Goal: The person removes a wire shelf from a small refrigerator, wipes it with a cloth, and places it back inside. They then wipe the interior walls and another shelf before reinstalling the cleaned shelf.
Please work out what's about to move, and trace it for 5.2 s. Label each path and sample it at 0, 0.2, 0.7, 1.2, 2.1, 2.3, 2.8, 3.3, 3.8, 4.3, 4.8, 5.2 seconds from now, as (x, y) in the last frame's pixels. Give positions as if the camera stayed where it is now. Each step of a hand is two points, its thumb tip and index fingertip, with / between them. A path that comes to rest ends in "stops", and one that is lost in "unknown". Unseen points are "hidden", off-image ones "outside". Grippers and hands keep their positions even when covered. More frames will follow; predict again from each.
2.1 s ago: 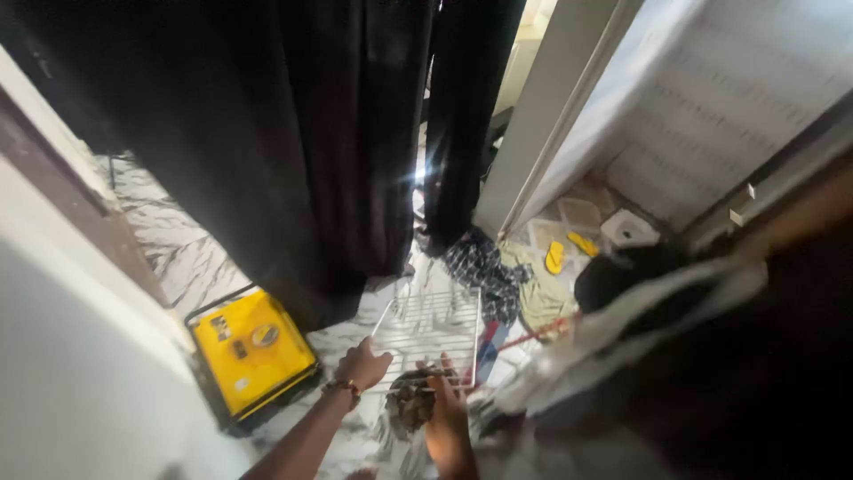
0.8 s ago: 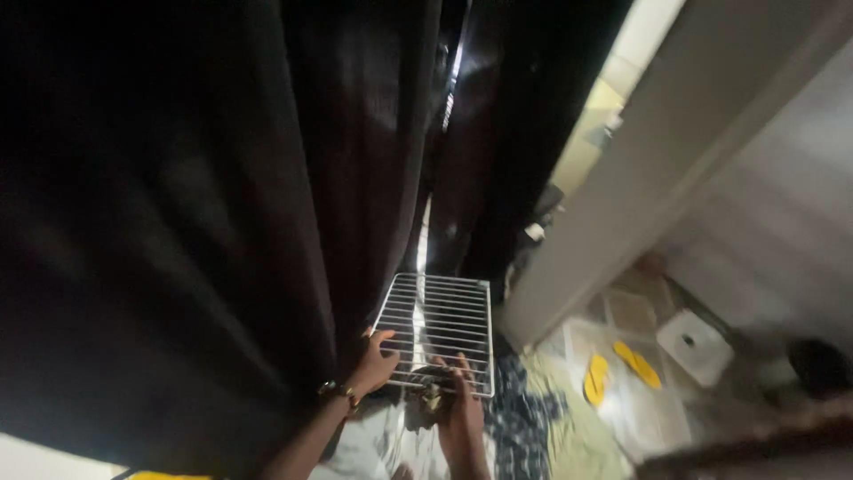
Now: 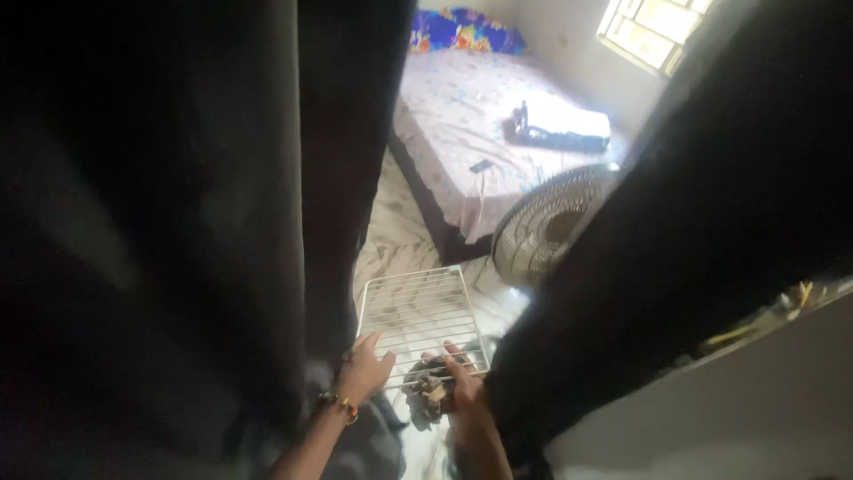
white wire shelf: (418, 324) (412, 296) (399, 218) (414, 193) (444, 163) (454, 159) (492, 161) (519, 144) (540, 142) (551, 134) stops
dark patterned cloth: (428, 391) (428, 342) (407, 250) (414, 220) (431, 179) (442, 176) (479, 177) (514, 162) (535, 156) (549, 151) (554, 154) (555, 159)
left hand: (391, 349)/(376, 331) (397, 303)/(381, 284) (356, 231)/(325, 216) (378, 206)/(377, 209) (408, 169)/(416, 167) (417, 162)/(427, 161) (461, 153)/(466, 157) (503, 127)/(503, 134) (523, 127)/(525, 135) (534, 121)/(534, 126) stops
right hand: (449, 360)/(444, 342) (445, 313)/(436, 303) (423, 229)/(420, 222) (432, 199)/(431, 197) (453, 169)/(453, 168) (464, 168)/(462, 168) (503, 174)/(498, 173) (537, 158)/(529, 158) (559, 151)/(552, 155) (569, 147)/(563, 153) (570, 149)/(567, 155) (576, 155)/(569, 162)

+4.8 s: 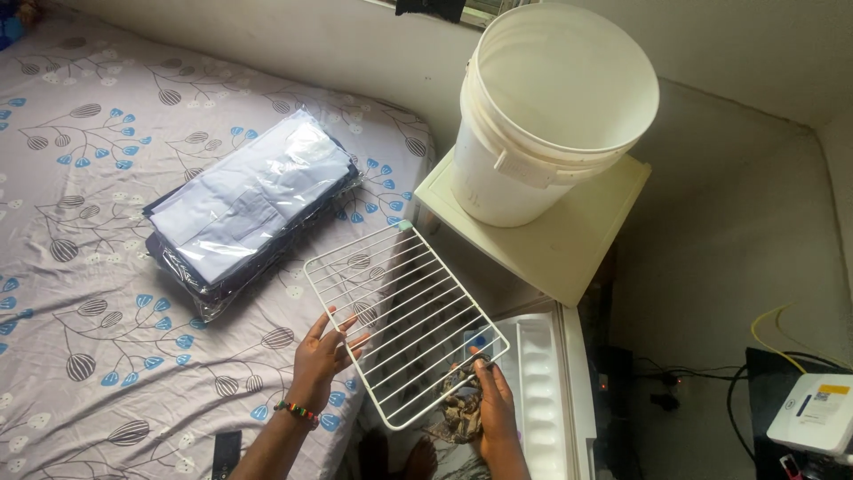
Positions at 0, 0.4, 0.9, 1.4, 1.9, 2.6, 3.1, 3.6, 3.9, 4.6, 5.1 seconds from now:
white wire shelf: (403, 323) (399, 320) (397, 323) (398, 324) (393, 326) (387, 348) (415, 366) (420, 342) (424, 323) (430, 299) (424, 282)
dark patterned cloth: (461, 405) (467, 397) (474, 396) (474, 398) (476, 401) (482, 403) (474, 430) (457, 417) (437, 407) (447, 387) (441, 356)
left hand: (341, 334)/(334, 308) (338, 334)/(329, 309) (332, 331)/(324, 307) (331, 331)/(323, 308) (325, 333)/(319, 311) (319, 319)/(320, 297) (351, 308)/(360, 281) (340, 342)/(317, 312) (354, 351)/(332, 328) (360, 284)/(362, 269) (372, 270)/(370, 254)
right hand: (479, 363)/(471, 350) (498, 354)/(481, 351) (498, 360)/(490, 357) (502, 363)/(489, 359) (504, 374)/(489, 361) (508, 352)/(479, 346) (491, 365)/(474, 348) (476, 365)/(469, 347) (466, 362)/(464, 346) (485, 354)/(475, 342) (470, 331)/(469, 321)

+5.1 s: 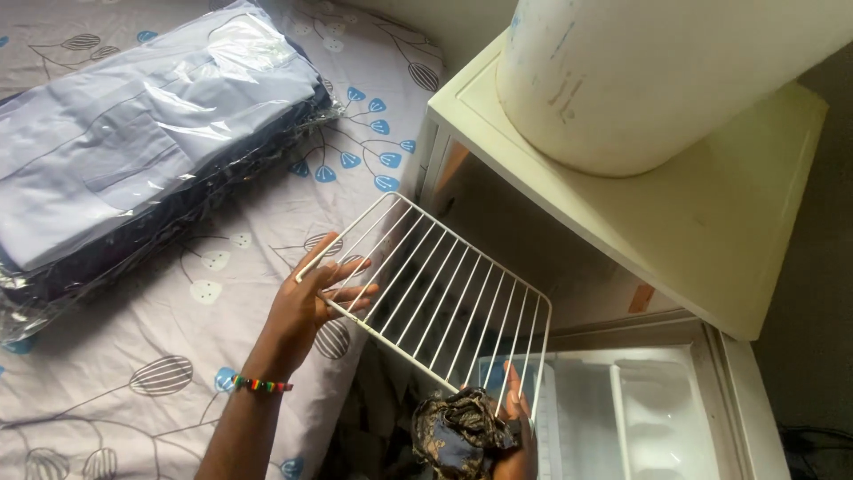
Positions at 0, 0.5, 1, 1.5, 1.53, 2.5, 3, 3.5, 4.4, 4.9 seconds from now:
white wire shelf: (436, 296) (449, 316) (450, 321) (454, 316) (455, 316) (455, 313) (456, 308) (462, 306) (480, 302) (479, 297)
dark patterned cloth: (460, 435) (464, 424) (468, 413) (465, 408) (465, 408) (468, 407) (469, 401) (478, 398) (476, 381) (478, 377)
left hand: (336, 264)/(337, 237) (365, 285)/(350, 247) (372, 290)/(350, 254) (372, 292)/(353, 253) (372, 291)/(353, 253) (376, 279)/(356, 245) (388, 267)/(373, 233) (390, 258)/(393, 235) (405, 256)/(408, 237) (411, 260)/(407, 237)

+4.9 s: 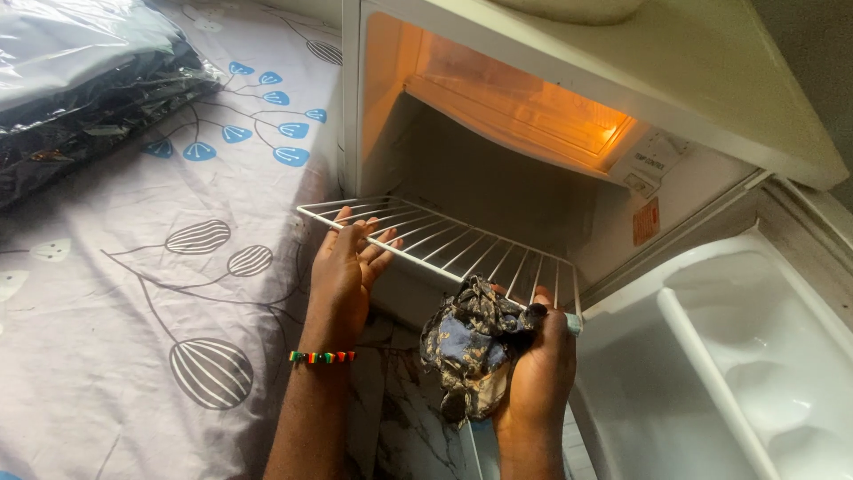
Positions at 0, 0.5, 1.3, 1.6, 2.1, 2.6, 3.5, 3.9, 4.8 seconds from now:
white wire shelf: (450, 248) (450, 245) (459, 240) stops
dark patterned cloth: (475, 347) (476, 331) (480, 316) (479, 316) (478, 316) (482, 316) (488, 311) stops
left hand: (357, 226)/(349, 211) (364, 227)/(348, 215) (387, 226)/(365, 213) (394, 233)/(367, 213) (397, 245)/(368, 215) (404, 245)/(374, 216) (406, 238)/(375, 213) (405, 235)/(372, 211) (402, 221)/(373, 200)
right hand: (554, 308)/(530, 287) (552, 287)/(529, 279) (550, 290)/(528, 263) (554, 289)/(529, 262) (540, 290)/(529, 260) (544, 293)/(532, 263) (561, 291)/(541, 267) (550, 285)/(519, 266) (551, 277)/(529, 262)

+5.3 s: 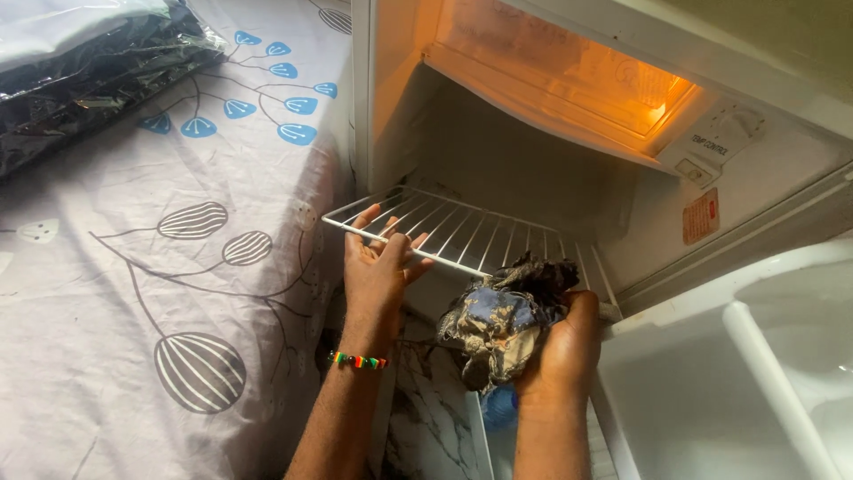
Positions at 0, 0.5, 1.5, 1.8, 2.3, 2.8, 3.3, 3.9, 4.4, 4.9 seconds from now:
white wire shelf: (477, 241) (472, 239) (487, 226) (481, 234) (483, 239) (479, 237) (480, 235) (482, 219) (473, 210) (479, 204)
dark patterned cloth: (503, 324) (500, 310) (517, 309) (507, 312) (495, 314) (478, 314) (470, 312) (476, 278) (469, 267) (476, 255)
left hand: (402, 241)/(374, 209) (409, 215)/(376, 185) (427, 198)/(389, 163) (426, 221)/(389, 189) (422, 233)/(396, 213) (425, 238)/(409, 220) (436, 242)/(430, 233) (448, 228)/(436, 216) (446, 223)/(448, 215) (449, 217)/(446, 204)
right hand: (580, 291)/(556, 275) (596, 288)/(556, 261) (609, 277)/(572, 246) (581, 291)/(548, 265) (562, 294)/(536, 267) (532, 287)/(510, 274) (512, 272)/(494, 269) (512, 247)/(497, 247) (502, 239)/(487, 235) (505, 230)/(497, 230)

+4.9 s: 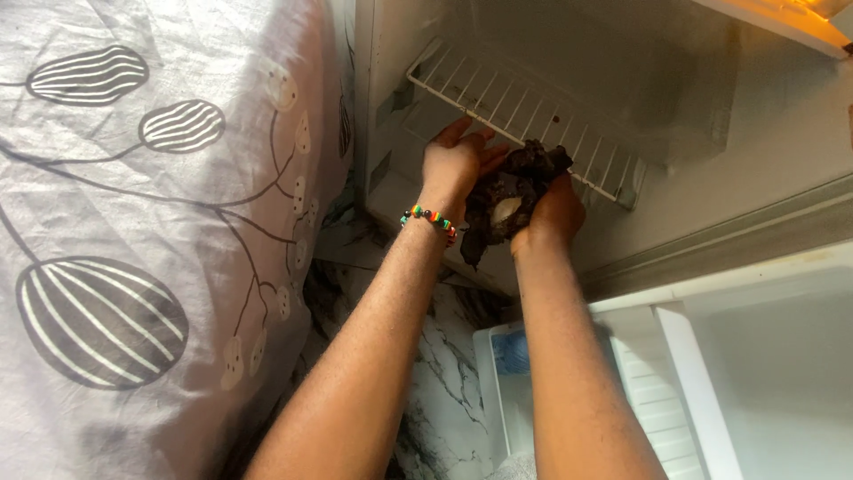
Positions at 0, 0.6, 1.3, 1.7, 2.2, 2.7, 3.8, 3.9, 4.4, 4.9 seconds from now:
white wire shelf: (525, 121) (533, 113) (533, 111) (532, 110) (535, 106) (538, 108) (531, 108) (530, 119) stops
dark patterned cloth: (509, 197) (507, 191) (503, 194) (502, 192) (500, 187) (501, 195) (495, 197) (483, 204) (473, 225) (476, 220)
left hand: (480, 135)/(474, 116) (489, 133)/(486, 103) (499, 140)/(496, 99) (499, 131)/(495, 93) (502, 137)/(499, 92) (507, 141)/(505, 93) (504, 139)/(507, 97) (497, 140)/(504, 109) (471, 173)/(464, 156) (464, 179)/(453, 162)
right hand: (562, 165)/(546, 164) (555, 165)/(557, 145) (547, 168)/(565, 145) (551, 169)/(571, 147) (542, 167)/(571, 143) (529, 172)/(565, 141) (527, 170)/(542, 144) (517, 169)/(522, 151) (502, 206)/(495, 206) (514, 203)/(497, 202)

